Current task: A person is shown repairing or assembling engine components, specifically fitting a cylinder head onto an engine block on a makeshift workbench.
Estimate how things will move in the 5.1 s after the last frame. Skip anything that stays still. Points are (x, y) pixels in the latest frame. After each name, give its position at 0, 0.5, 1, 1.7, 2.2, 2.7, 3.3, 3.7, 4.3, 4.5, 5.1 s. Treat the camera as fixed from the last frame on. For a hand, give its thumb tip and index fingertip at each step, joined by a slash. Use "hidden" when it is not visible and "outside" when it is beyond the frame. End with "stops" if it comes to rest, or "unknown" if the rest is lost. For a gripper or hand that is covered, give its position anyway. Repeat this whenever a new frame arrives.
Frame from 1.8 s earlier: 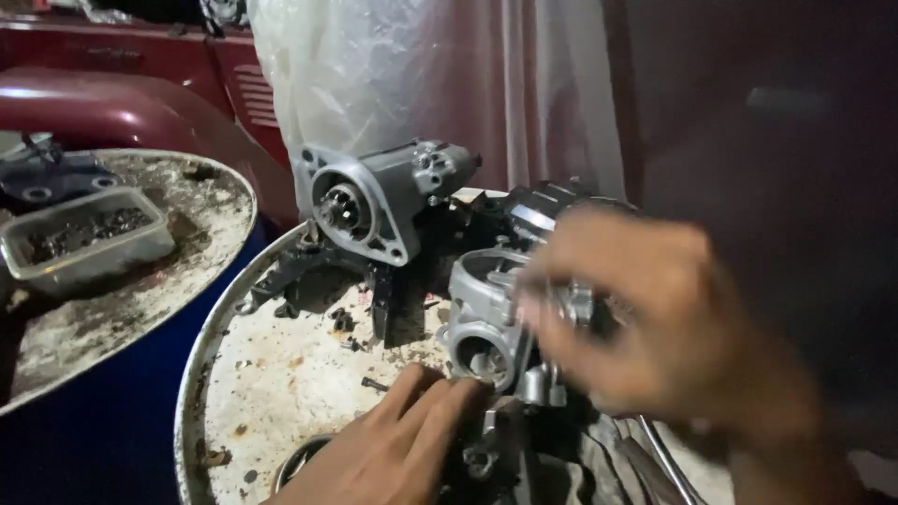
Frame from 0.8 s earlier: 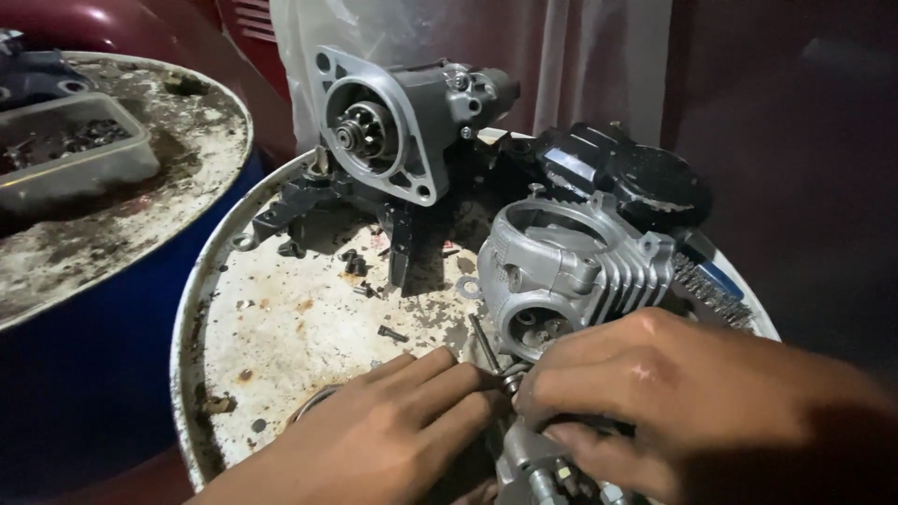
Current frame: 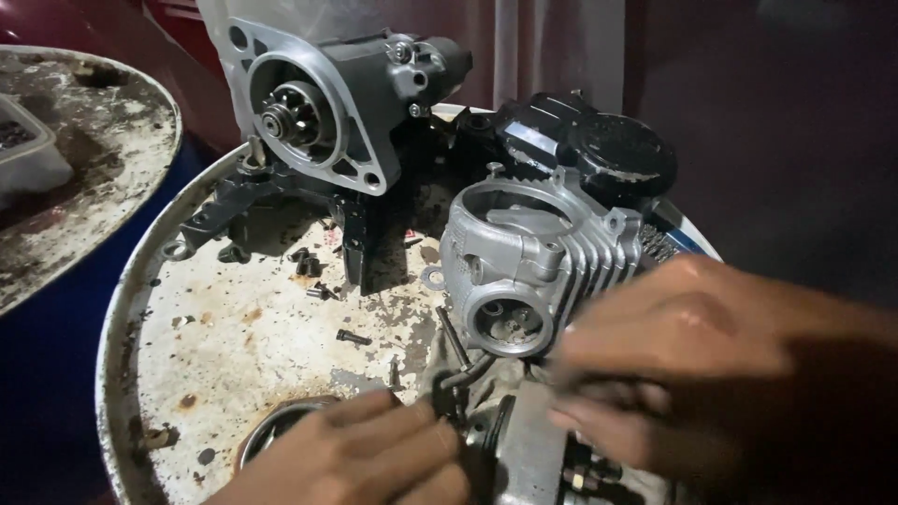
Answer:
small grey metal housing with terminal studs: (530, 452) (552, 429) (505, 449) (433, 403) (432, 396) (429, 386) (427, 387) (426, 389) (427, 392) stops
left hand: (489, 499)/(468, 487) (531, 458)/(559, 398) (507, 489)/(512, 401) (463, 474)/(429, 358) (465, 469)/(419, 354) (464, 470)/(414, 350) (465, 473)/(415, 351) (459, 474)/(436, 346) (462, 478)/(421, 351) (465, 476)/(423, 355) (461, 487)/(449, 341)
right hand: (562, 413)/(583, 429) (612, 473)/(663, 476) (539, 488)/(595, 482) (478, 400)/(539, 436) (473, 399)/(529, 416) (466, 384)/(487, 414) (484, 369)/(524, 407) (474, 399)/(500, 389) (465, 369)/(512, 405) (466, 374)/(516, 410) (491, 383)/(513, 384)

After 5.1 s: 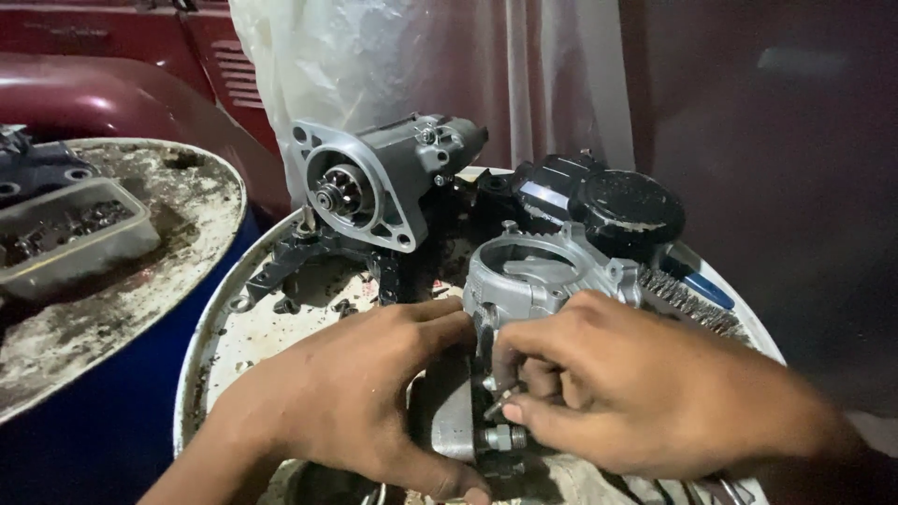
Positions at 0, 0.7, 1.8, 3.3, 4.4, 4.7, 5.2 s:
silver finned cylinder head: (544, 288) (544, 288) (559, 319) (548, 308) (535, 325) (538, 323) (542, 320)
small grey metal housing with terminal studs: (453, 414) (388, 352) (356, 365) stops
Phillips-head screw: (497, 407) (549, 252) (567, 273) (545, 235) hidden hidden hidden
left hand: (479, 502)/(468, 376) (404, 423)/(380, 343) (556, 334)/(540, 229) (539, 329)/(503, 327) (494, 296)/(499, 290) (491, 318)/(446, 316) (475, 317)/(476, 309)
right hand: (506, 414)/(526, 416) (558, 265)/(540, 236) (574, 269)/(556, 257) (548, 237)/(542, 241) (518, 259)/(580, 297) (520, 252)/(582, 294) (536, 221)/(530, 224)

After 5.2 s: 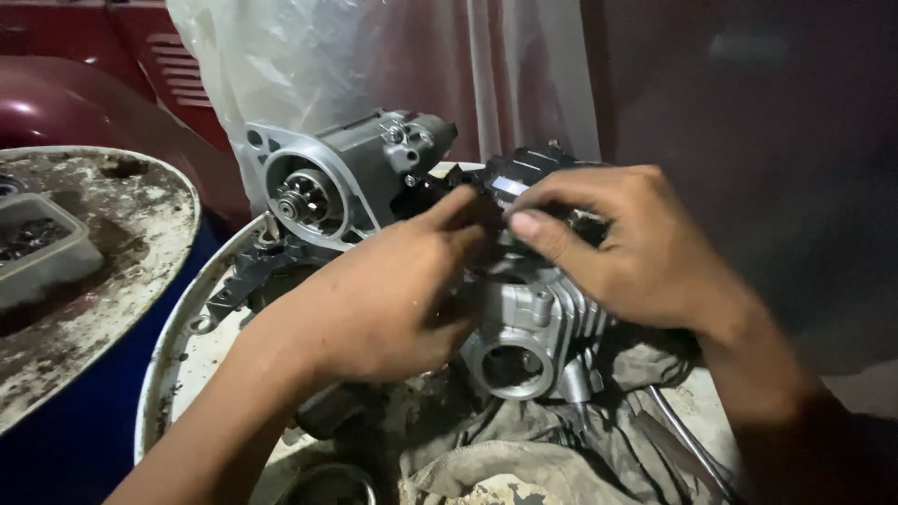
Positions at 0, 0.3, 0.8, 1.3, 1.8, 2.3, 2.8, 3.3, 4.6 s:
silver finned cylinder head: (530, 325) (530, 325) (530, 325) (530, 325) (530, 325) (530, 325) (521, 319) (526, 318) (533, 286)
left hand: (462, 327)/(462, 318) (503, 257)/(544, 220) (552, 249)/(533, 181) (532, 235)/(528, 181) (458, 239)/(470, 212) (441, 282)/(434, 295) (427, 348)/(414, 334) (443, 355)/(424, 347) (439, 357)/(445, 299)
right hand: (520, 225)/(511, 226) (533, 222)/(533, 194) (549, 231)/(539, 225) (545, 234)/(529, 220) (501, 266)/(519, 308) (511, 280)/(488, 279) (501, 344)/(496, 288) (512, 371)/(514, 313) (522, 307)/(530, 258)

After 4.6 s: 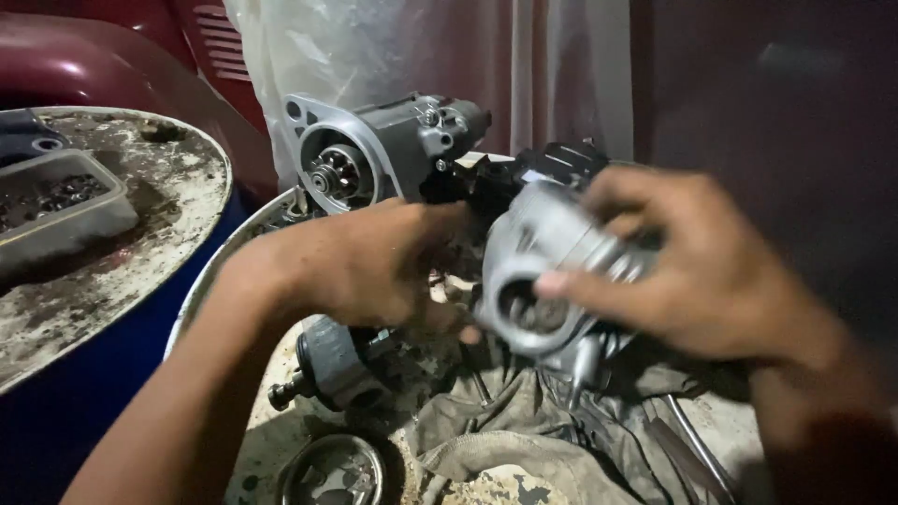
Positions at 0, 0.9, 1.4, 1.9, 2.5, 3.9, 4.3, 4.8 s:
silver finned cylinder head: (558, 278) (582, 298) (582, 298) (582, 298) (567, 308) (542, 305) (550, 306) (553, 303)
short silver bolt: hidden hidden hidden hidden (624, 299) (560, 249) (573, 242) (577, 243)
left hand: (460, 338)/(469, 282) (311, 285)/(329, 314) (332, 242)/(316, 271) (374, 226)/(326, 243) (581, 349)/(596, 215) (502, 308)/(477, 298) (529, 323)/(504, 268) (533, 331)/(540, 287)
right hand: (548, 296)/(561, 248) (463, 356)/(496, 371) (436, 348)/(416, 375) (398, 392)/(406, 387) (630, 311)/(613, 300) (565, 250)/(544, 244) (567, 250)/(569, 251) (585, 242)/(548, 220)

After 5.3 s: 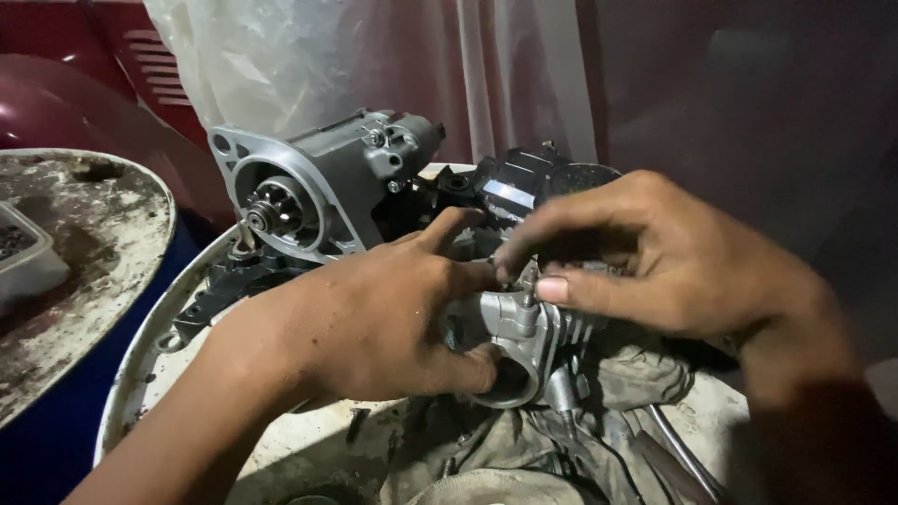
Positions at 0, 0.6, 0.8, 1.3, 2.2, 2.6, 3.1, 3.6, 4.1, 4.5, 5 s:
left hand: (486, 379)/(472, 323) (494, 371)/(461, 312) (493, 367)/(477, 250) (478, 369)/(460, 204) (477, 375)/(473, 280) (482, 369)/(480, 215) (470, 371)/(488, 275) (488, 372)/(465, 207) (486, 366)/(462, 207) (490, 368)/(470, 208) (482, 368)/(463, 213)
right hand: (537, 291)/(495, 271) (518, 308)/(522, 305) (529, 295)/(492, 278) (534, 300)/(498, 291) (526, 297)/(493, 290) (506, 304)/(510, 294) (498, 302)/(523, 322) (513, 301)/(518, 305) (504, 272)/(565, 312) (504, 304)/(532, 314) (523, 290)/(497, 286)

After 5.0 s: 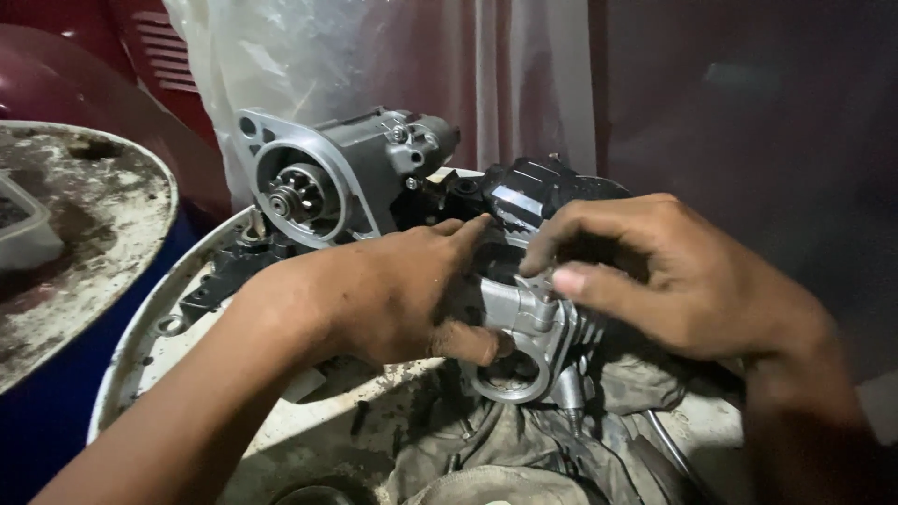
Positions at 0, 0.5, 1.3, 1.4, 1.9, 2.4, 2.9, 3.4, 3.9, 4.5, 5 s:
silver finned cylinder head: (528, 321) (527, 322) (528, 321) (527, 322) (524, 324) (530, 327) (540, 321) (544, 332) (547, 319) stops
short silver bolt: (546, 285) hidden hidden hidden (546, 292) (552, 295) (559, 287) (561, 315) (559, 286) stops
left hand: (506, 357)/(486, 208) (512, 357)/(494, 202) (517, 357)/(495, 201) (512, 360)/(496, 204) (514, 360)/(499, 208) (510, 360)/(497, 215) (497, 359)/(484, 181) (501, 377)/(511, 199) (487, 353)/(490, 208) (504, 359)/(485, 262) (499, 357)/(499, 243)
right hand: (558, 280)/(527, 277) (527, 280)/(579, 307) (523, 279)/(586, 306) (508, 277)/(584, 307) (544, 287)/(540, 301) (541, 264)/(543, 300) (572, 292)/(539, 282) (572, 321)/(561, 313) (618, 250)/(581, 242) (589, 278)/(543, 260) (598, 270)/(558, 262)

